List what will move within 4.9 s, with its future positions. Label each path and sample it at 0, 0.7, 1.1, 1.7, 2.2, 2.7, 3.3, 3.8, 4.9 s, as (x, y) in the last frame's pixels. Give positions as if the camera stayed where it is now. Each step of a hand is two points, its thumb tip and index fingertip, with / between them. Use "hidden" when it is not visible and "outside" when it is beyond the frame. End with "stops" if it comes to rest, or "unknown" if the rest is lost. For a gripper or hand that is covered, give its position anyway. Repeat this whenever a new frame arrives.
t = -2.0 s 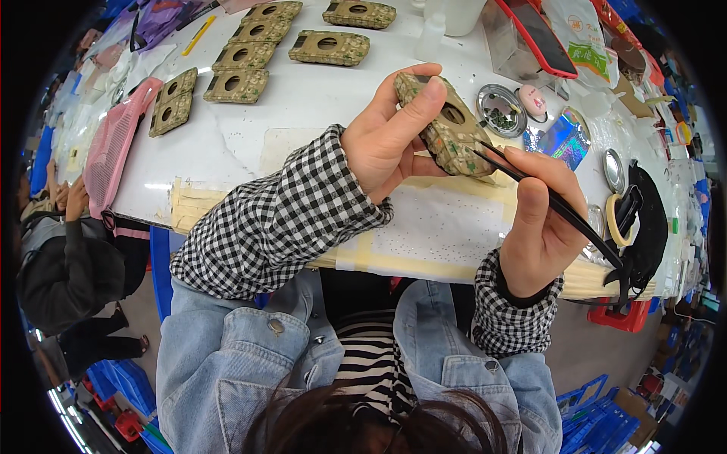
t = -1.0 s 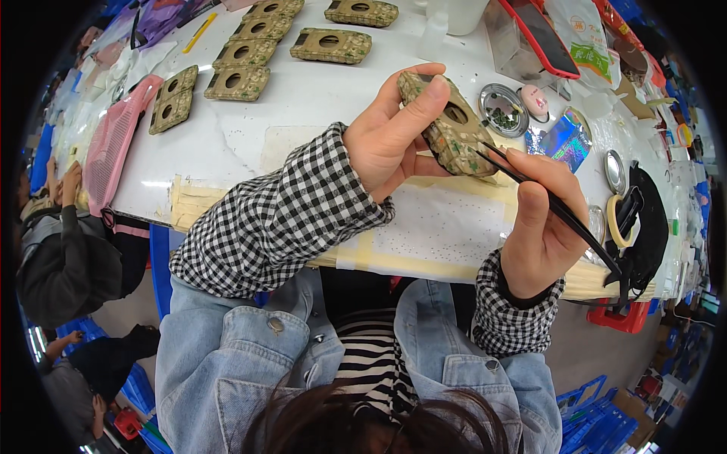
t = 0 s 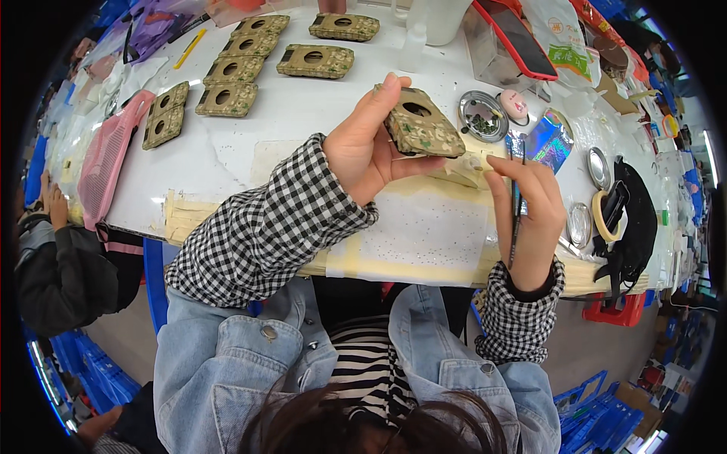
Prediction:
camouflage model tank hull: (420, 123) (431, 136) (437, 149) (439, 151) (434, 140) (424, 129) (422, 123) hidden (425, 125)
black tweezers: (516, 204) (575, 228) (527, 193) (525, 194) (550, 205) (537, 227) (511, 254) stops
glue needle with yellow taped grip: (482, 169) (546, 185) (485, 157) (481, 157) (519, 164) hidden hidden hidden hidden
left hand: (386, 77)/(423, 88) (398, 83)/(438, 102) (409, 92)/(451, 120) (412, 92)/(453, 122) (402, 84)/(442, 107) (393, 78)/(435, 96) (389, 78)/(431, 103) unknown
right hand: (494, 176)/(503, 163) (533, 180)/(544, 163) (489, 157)/(491, 148) (488, 157)/(489, 150) (526, 164)/(527, 159) (520, 204)/(534, 168) (495, 250)/(492, 247) (495, 241)/(491, 244) (495, 239)/(490, 243)

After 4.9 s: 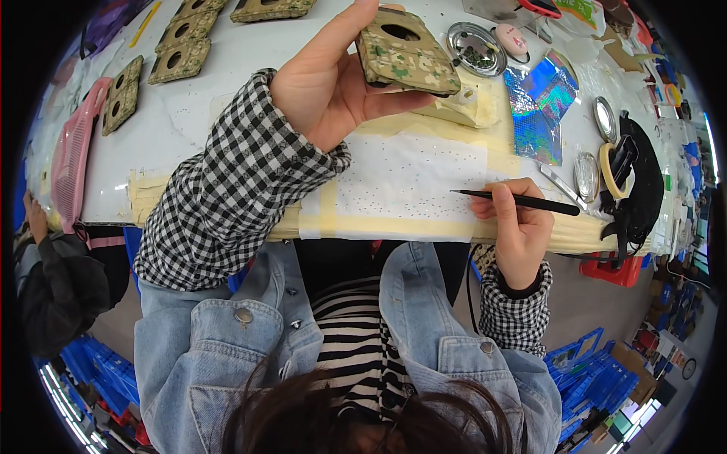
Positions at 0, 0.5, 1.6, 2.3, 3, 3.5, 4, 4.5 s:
camouflage model tank hull: (406, 51) (406, 50) hidden (405, 51) (391, 58) (379, 64) (405, 145) (405, 124)
black tweezers: (516, 200) (520, 200) (515, 204) (522, 193) (523, 193) (549, 192) (535, 99) (539, 93)
right hand: (497, 187)/(491, 192) (503, 188)/(493, 192) (491, 193)/(491, 186) (502, 180)/(496, 178) (504, 179)/(499, 178) (533, 188)/(530, 166) (531, 85)/(500, 85) (540, 77)/(504, 74)

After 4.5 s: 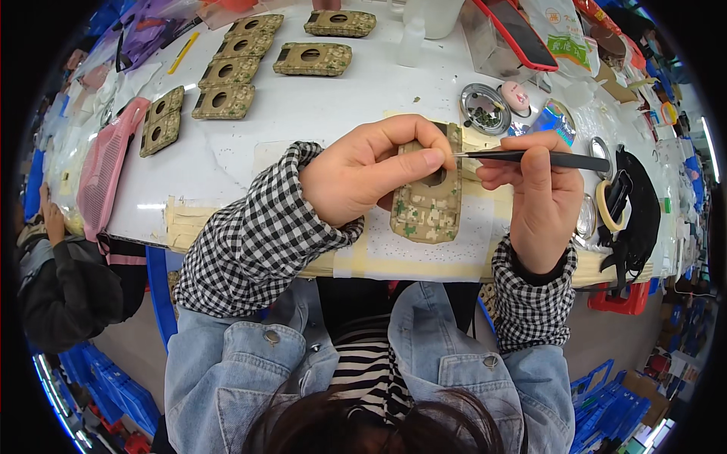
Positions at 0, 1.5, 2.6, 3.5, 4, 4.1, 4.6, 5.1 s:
camouflage model tank hull: (428, 186) (427, 185) (414, 158) (416, 159) (417, 160) (417, 162) (427, 157) (429, 158)
black tweezers: (532, 158) (541, 193) (535, 220) (534, 220) (537, 221) (541, 222) (568, 193) (556, 179)
left hand: (437, 153)/(447, 166) (442, 169)/(439, 173) (405, 116)/(411, 141) (408, 119)/(414, 143) (408, 118)/(416, 145) (409, 118)/(418, 147) (421, 117)/(439, 98) (408, 93)/(432, 101)
right hand: (532, 146)/(505, 142) (526, 190)/(522, 170) (516, 212)/(509, 210) (517, 211)/(509, 209) (520, 211)/(512, 209) (526, 212)/(517, 208) (550, 186)/(537, 173) (497, 175)/(490, 159)

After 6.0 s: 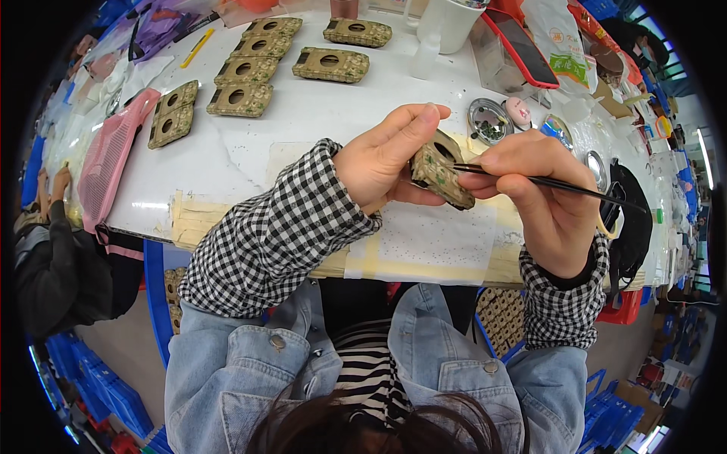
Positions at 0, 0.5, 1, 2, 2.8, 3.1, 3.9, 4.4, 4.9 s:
camouflage model tank hull: (442, 168) (441, 169) (441, 168) hidden (409, 157) (332, 161) (319, 156) stops
black tweezers: (550, 183) (548, 185) (547, 185) (544, 185) (551, 207) (537, 221) (512, 256) (508, 262) (518, 272)

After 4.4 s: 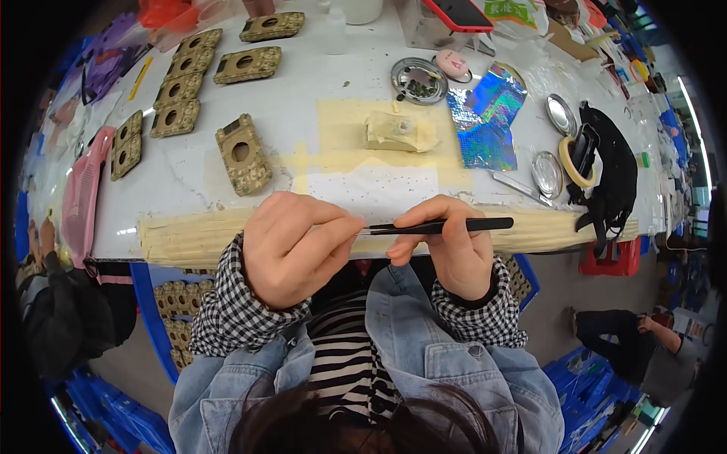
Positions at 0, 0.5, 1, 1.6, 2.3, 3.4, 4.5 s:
black tweezers: (438, 227) (452, 236) (412, 283) (418, 296) (416, 289) (414, 288) (421, 274)
slim silver craft knife: (523, 188) (523, 188) (523, 188) (504, 176) (474, 243) (461, 243) (455, 247)
left hand: (341, 233)/(354, 218) (336, 245)/(341, 236) (410, 295)/(422, 293) (414, 279)/(429, 304) (411, 272)/(426, 299) (411, 271)/(424, 298) (411, 263)/(424, 291)
right hand: (460, 212)/(400, 217) (481, 234)/(413, 226) (411, 327)/(413, 271) (519, 186)/(522, 179) (495, 257)/(484, 233) (481, 265)/(467, 236) (480, 269)/(467, 243)

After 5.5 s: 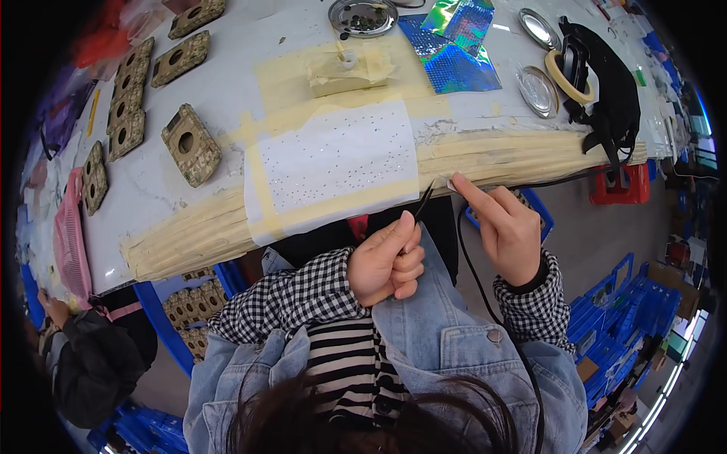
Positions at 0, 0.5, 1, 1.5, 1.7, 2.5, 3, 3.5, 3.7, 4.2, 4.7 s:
camouflage model tank hull: (190, 145) (190, 145) (190, 145) (190, 145) (183, 141) (221, 67) (251, 41) (283, 58) (285, 58) (289, 59) hidden
black tweezers: (416, 216) (415, 252) (372, 231) (504, 196) (499, 179) (394, 74) (475, 55) (397, 49) stops
glue needle with yellow taped grip: (343, 49) (343, 49) (343, 49) (343, 49) (343, 49) (358, 67) (415, 26) (346, 50) (348, 46) stops
slim silver craft knife: (453, 185) (498, 116) (511, 101) stops
left hand: (402, 209)/(408, 249) (411, 232)/(420, 272) (376, 237)/(418, 228) (204, 116)/(143, 97) (204, 134)/(140, 99) (234, 38)/(250, 38) (218, 35)/(259, 16) (238, 43)/(293, 30) (239, 43)/(297, 32) (241, 44)/(301, 37) unknown
right hand: (484, 207)/(461, 177) (520, 130)/(513, 106) (359, 308)/(371, 264) (462, 187)/(480, 141) (460, 148)/(474, 133) (359, 68)/(359, 44) (405, 19)/(406, 3) (332, 37)/(330, 23) (335, 31)/(334, 22) (344, 24)/(340, 16) (339, 24)/(336, 20)

